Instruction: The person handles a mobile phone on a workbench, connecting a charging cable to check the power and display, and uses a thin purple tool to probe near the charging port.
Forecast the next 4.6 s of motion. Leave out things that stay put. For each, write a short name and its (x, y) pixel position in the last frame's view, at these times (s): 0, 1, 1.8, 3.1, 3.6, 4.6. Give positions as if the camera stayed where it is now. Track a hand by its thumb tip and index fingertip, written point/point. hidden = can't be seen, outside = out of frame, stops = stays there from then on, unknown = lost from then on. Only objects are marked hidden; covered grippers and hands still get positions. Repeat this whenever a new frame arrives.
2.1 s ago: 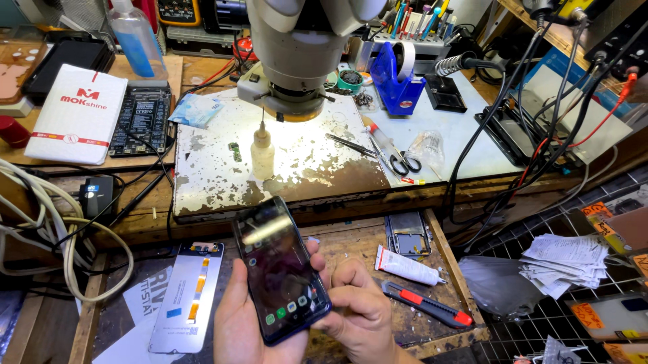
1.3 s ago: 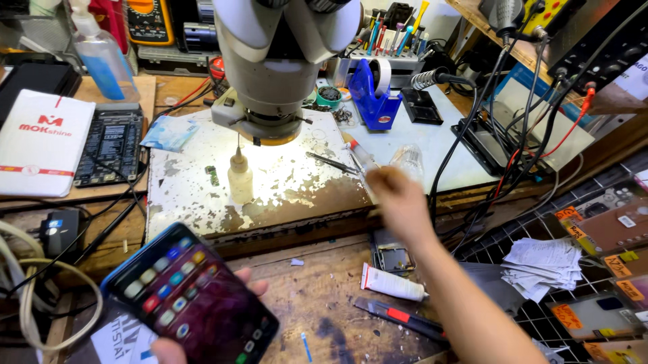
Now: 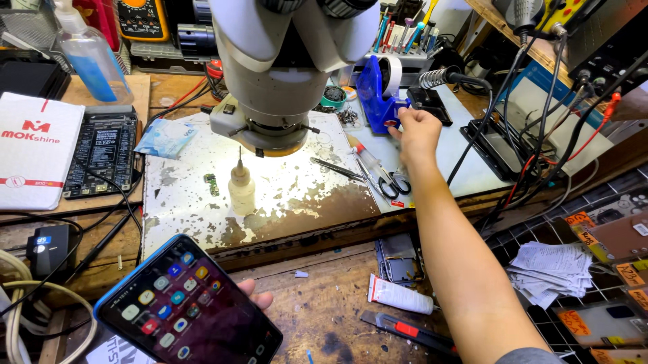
blue smartphone: (189, 308) (162, 292) (174, 292) (195, 321) (202, 321) (221, 338)
left hand: (168, 291)/(220, 269) (104, 333)/(176, 252) (126, 352)/(177, 261) (150, 347)/(199, 283) (151, 350)/(205, 282) (163, 349)/(226, 309)
right hand: (403, 108)/(401, 114) (254, 345)/(254, 347) (250, 337)/(250, 344) (274, 344)/(268, 348) (269, 357)/(268, 354) outside/(256, 362)

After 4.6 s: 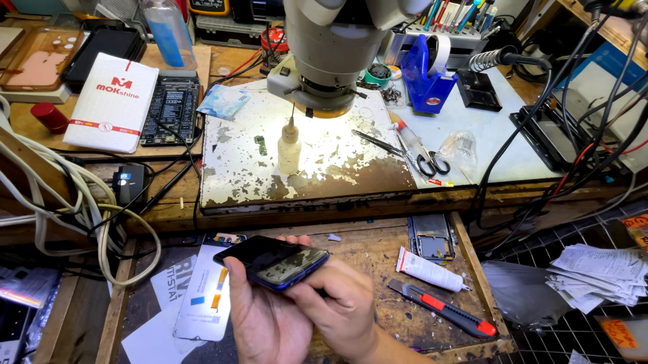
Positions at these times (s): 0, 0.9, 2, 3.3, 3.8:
blue smartphone: (271, 262) (206, 267) (249, 321) (257, 321) (266, 335)
thin purple screwdriver: hidden (383, 356) (447, 352) outside outside
small translucent plastic shim: (334, 238) (334, 238) (334, 238) (331, 291) (308, 338)
left hand: (225, 263)/(276, 242) (183, 303)/(203, 231) (213, 343)/(257, 283) (207, 333)/(263, 293) (219, 341)/(268, 311)
right hand: (292, 287)/(300, 284) (375, 316)/(372, 306) (438, 363)/(439, 347) (346, 336)/(337, 316) outside

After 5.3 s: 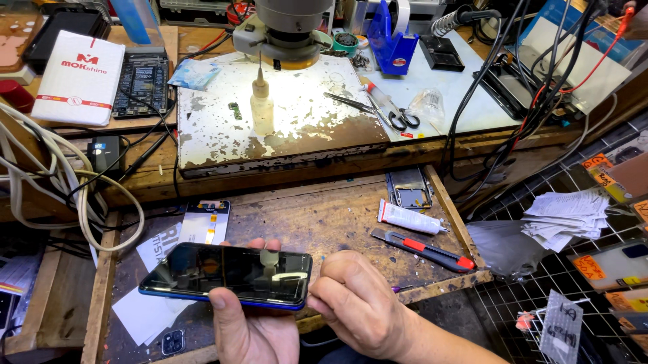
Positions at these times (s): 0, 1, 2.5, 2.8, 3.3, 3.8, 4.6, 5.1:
blue smartphone: (228, 275) (237, 281) (237, 280) (239, 280) (249, 270) (230, 266) (246, 252) (272, 257)
thin purple screwdriver: (397, 289) (397, 289) (397, 289) (397, 289) (397, 289) (397, 289) (390, 236) (371, 263)
small translucent plastic shim: hidden (323, 266) (323, 262) (325, 262) (328, 268) (336, 258) (342, 271) hidden
left hand: (213, 296)/(227, 248) (227, 301)/(235, 254) (234, 296)/(232, 251) (233, 299)/(235, 253) (194, 274)/(246, 241) (184, 276)/(229, 232) (209, 252)/(249, 218) (241, 251)/(273, 224)
right hand: (306, 301)/(313, 285) (317, 307)/(325, 283) (319, 291)/(333, 299) (322, 288)/(333, 296) (331, 285)/(334, 269) (360, 272)/(345, 254) (396, 257)/(387, 241) (344, 272)/(352, 255)

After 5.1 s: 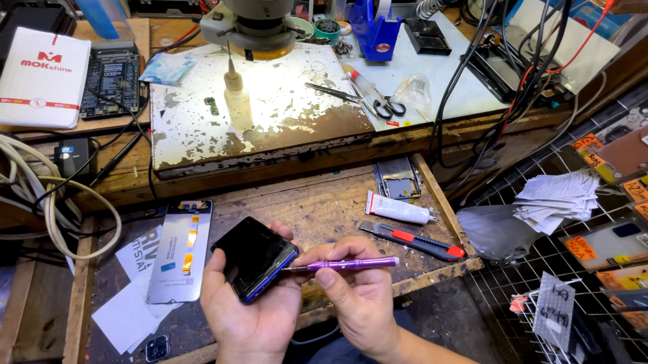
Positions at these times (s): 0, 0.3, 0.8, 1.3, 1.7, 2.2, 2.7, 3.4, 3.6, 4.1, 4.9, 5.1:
blue smartphone: (253, 258) (254, 259) (245, 262) (230, 264) (220, 267) (196, 277) (199, 273) (218, 264) (230, 266) (257, 276) (261, 279) (264, 279)
thin purple screwdriver: (346, 264) (353, 260) (351, 263) (351, 264) (347, 257) (334, 250) (334, 250) (357, 255) (365, 257) stops
small translucent plastic shim: hidden hidden hidden hidden hidden hidden hidden hidden (319, 276) (302, 293) (308, 287) (309, 288)
left hand: (220, 253)/(253, 224) (220, 253)/(255, 225) (208, 259)/(240, 228) (198, 268)/(231, 230) (196, 274)/(221, 231) (193, 287)/(217, 240) (202, 280)/(217, 237) (202, 260)/(232, 230) (202, 258)/(238, 232) (228, 260)/(274, 254) (233, 261)/(274, 255) (234, 262)/(276, 255)
right hand: (325, 271)/(332, 253) (334, 264)/(339, 251) (329, 267)/(337, 257) (316, 268)/(332, 257) (313, 262)/(324, 254) (307, 256)/(317, 251) (309, 256)/(319, 249) (326, 286)/(318, 269) (322, 281)/(317, 267) (302, 304)/(302, 290) (310, 302)/(306, 288) (309, 304)/(307, 290)

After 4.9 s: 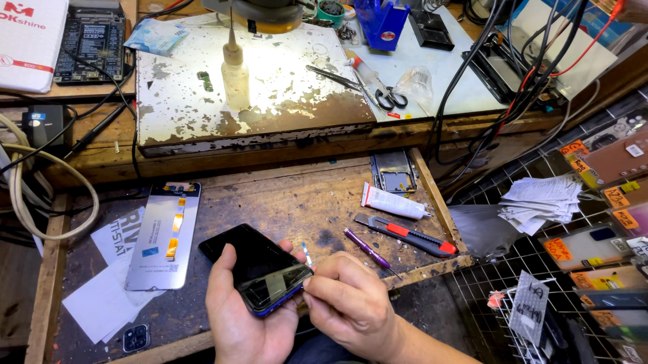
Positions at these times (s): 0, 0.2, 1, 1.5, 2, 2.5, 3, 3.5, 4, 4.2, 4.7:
blue smartphone: (255, 269) (258, 269) (247, 274) (244, 281) (252, 281) (260, 283) (251, 282) (245, 282) (243, 282) (250, 283) (257, 284)
small translucent plastic shim: (307, 280) (309, 281) (314, 292) (315, 293) (320, 292) (322, 289) (319, 289) (316, 289) (314, 288) (320, 290) (320, 291)
left hand: (226, 248)/(269, 244) (226, 249)/(272, 244) (228, 265)/(263, 250) (237, 274)/(265, 253) (239, 270)/(272, 255) (239, 271)/(275, 257) (238, 271)/(271, 257) (238, 275)/(262, 253) (238, 274)/(268, 255) (239, 273)/(270, 256) (243, 270)/(283, 259)
right hand: (308, 295)/(307, 282) (308, 298)/(308, 283) (307, 300)/(315, 292) (311, 304)/(317, 294) (315, 302)/(321, 293) (317, 303)/(322, 295) (315, 305)/(318, 296) (311, 301)/(317, 293) (312, 299)/(314, 291) (315, 297)/(321, 293) (316, 298)/(321, 293)

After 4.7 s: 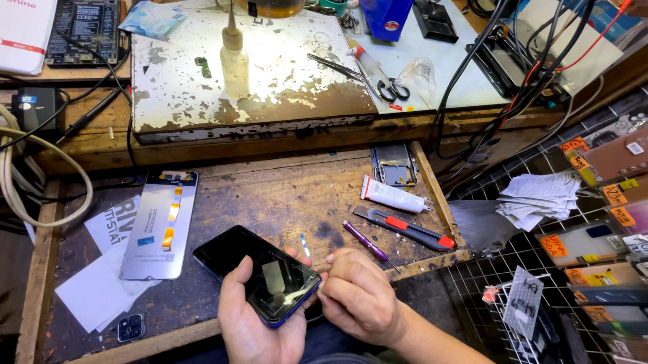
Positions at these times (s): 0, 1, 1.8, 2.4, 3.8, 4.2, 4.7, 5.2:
blue smartphone: (256, 275) (228, 237) (247, 233) (255, 235) (266, 236) (273, 244) (283, 239) (285, 239)
small translucent plastic shim: (322, 282) hidden (343, 219) stops
left hand: (242, 262)/(282, 251) (178, 253)/(253, 214) (196, 230)/(271, 214) (210, 227)/(265, 215) (225, 233)/(273, 222) (234, 237)/(276, 225) (263, 245)/(276, 233) (261, 239)/(271, 222)
right hand: (316, 290)/(322, 285) (339, 265)/(331, 244) (314, 252)/(310, 233) (303, 250)/(294, 231) (303, 268)/(314, 233) (310, 256)/(308, 227) (315, 240)/(309, 220) (314, 246)/(311, 223)

